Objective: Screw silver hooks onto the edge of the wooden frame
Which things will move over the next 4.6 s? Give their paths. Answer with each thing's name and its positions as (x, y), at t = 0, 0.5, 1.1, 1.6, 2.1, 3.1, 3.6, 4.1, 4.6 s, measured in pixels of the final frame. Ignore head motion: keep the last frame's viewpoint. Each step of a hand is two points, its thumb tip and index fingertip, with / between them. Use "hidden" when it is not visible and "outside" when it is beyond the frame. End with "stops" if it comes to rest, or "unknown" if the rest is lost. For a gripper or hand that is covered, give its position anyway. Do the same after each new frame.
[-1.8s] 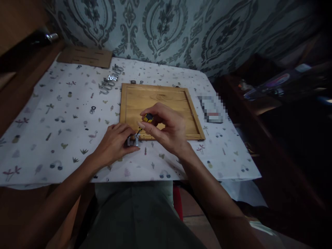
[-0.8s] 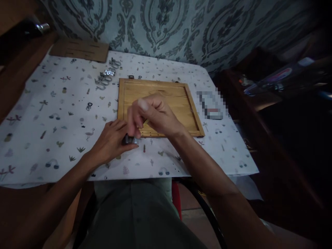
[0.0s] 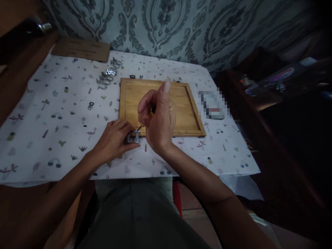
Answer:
yellow and black screwdriver: (147, 120) (146, 119) (155, 117) (152, 118) (150, 119) (145, 125) (151, 121) (147, 125) (145, 125)
right hand: (167, 80)/(141, 112) (161, 80)/(137, 114) (167, 85)/(135, 100) (163, 85)/(144, 115) (150, 88)/(142, 120) (148, 95)/(148, 130) (173, 80)/(167, 125) (160, 92)/(156, 127) (149, 93)/(148, 128)

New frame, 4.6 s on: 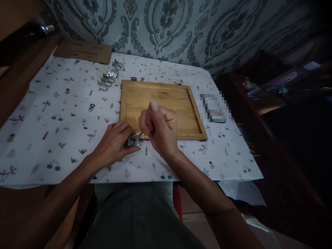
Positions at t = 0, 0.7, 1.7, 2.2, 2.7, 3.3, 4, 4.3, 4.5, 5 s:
yellow and black screwdriver: (146, 129) (145, 128) (144, 128) (149, 126) (147, 127) (144, 127) (142, 127) (142, 129) (142, 129) (150, 121)
right hand: (151, 98)/(150, 132) (146, 101)/(162, 128) (144, 100)/(149, 135) (163, 88)/(165, 130) (156, 92)/(160, 129) (145, 94)/(150, 131) (134, 96)/(153, 126) (142, 97)/(148, 133) (138, 98)/(147, 135) (161, 73)/(171, 123)

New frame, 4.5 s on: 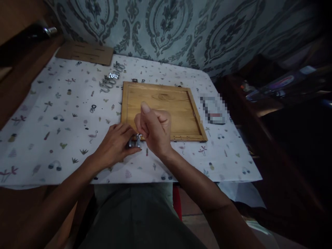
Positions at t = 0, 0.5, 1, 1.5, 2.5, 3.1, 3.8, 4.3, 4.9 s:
yellow and black screwdriver: (144, 130) (152, 123) (150, 129) (149, 128) (150, 134) (159, 146) (167, 160) (157, 190) (102, 142)
right hand: (140, 100)/(148, 136) (164, 77)/(172, 125) (160, 99)/(161, 130) (154, 97)/(159, 128) (156, 106)/(159, 136) (178, 122)/(175, 151) (186, 142)/(173, 161) (176, 178)/(145, 142) (136, 147)/(140, 147)

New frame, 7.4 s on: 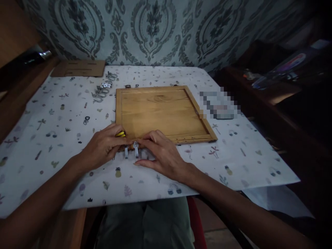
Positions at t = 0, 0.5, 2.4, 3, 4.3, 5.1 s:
yellow and black screwdriver: (120, 134) (120, 134) (112, 107) (127, 117) (133, 123) (137, 126)
left hand: (124, 140)/(136, 143) (124, 141)/(136, 144) (77, 77)/(115, 74) (126, 86)/(144, 98) (137, 91)/(148, 97) (136, 83)/(151, 107)

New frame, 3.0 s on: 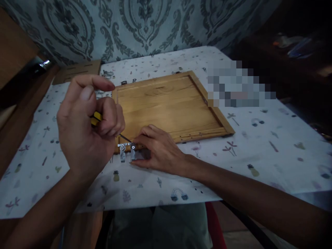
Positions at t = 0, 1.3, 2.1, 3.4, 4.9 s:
yellow and black screwdriver: (100, 120) (111, 127) (111, 131) (119, 130) (119, 124)
left hand: (95, 83)/(112, 96) (112, 87)/(123, 93) (101, 78)/(126, 105) (121, 87)/(129, 99) (128, 123)/(114, 98)

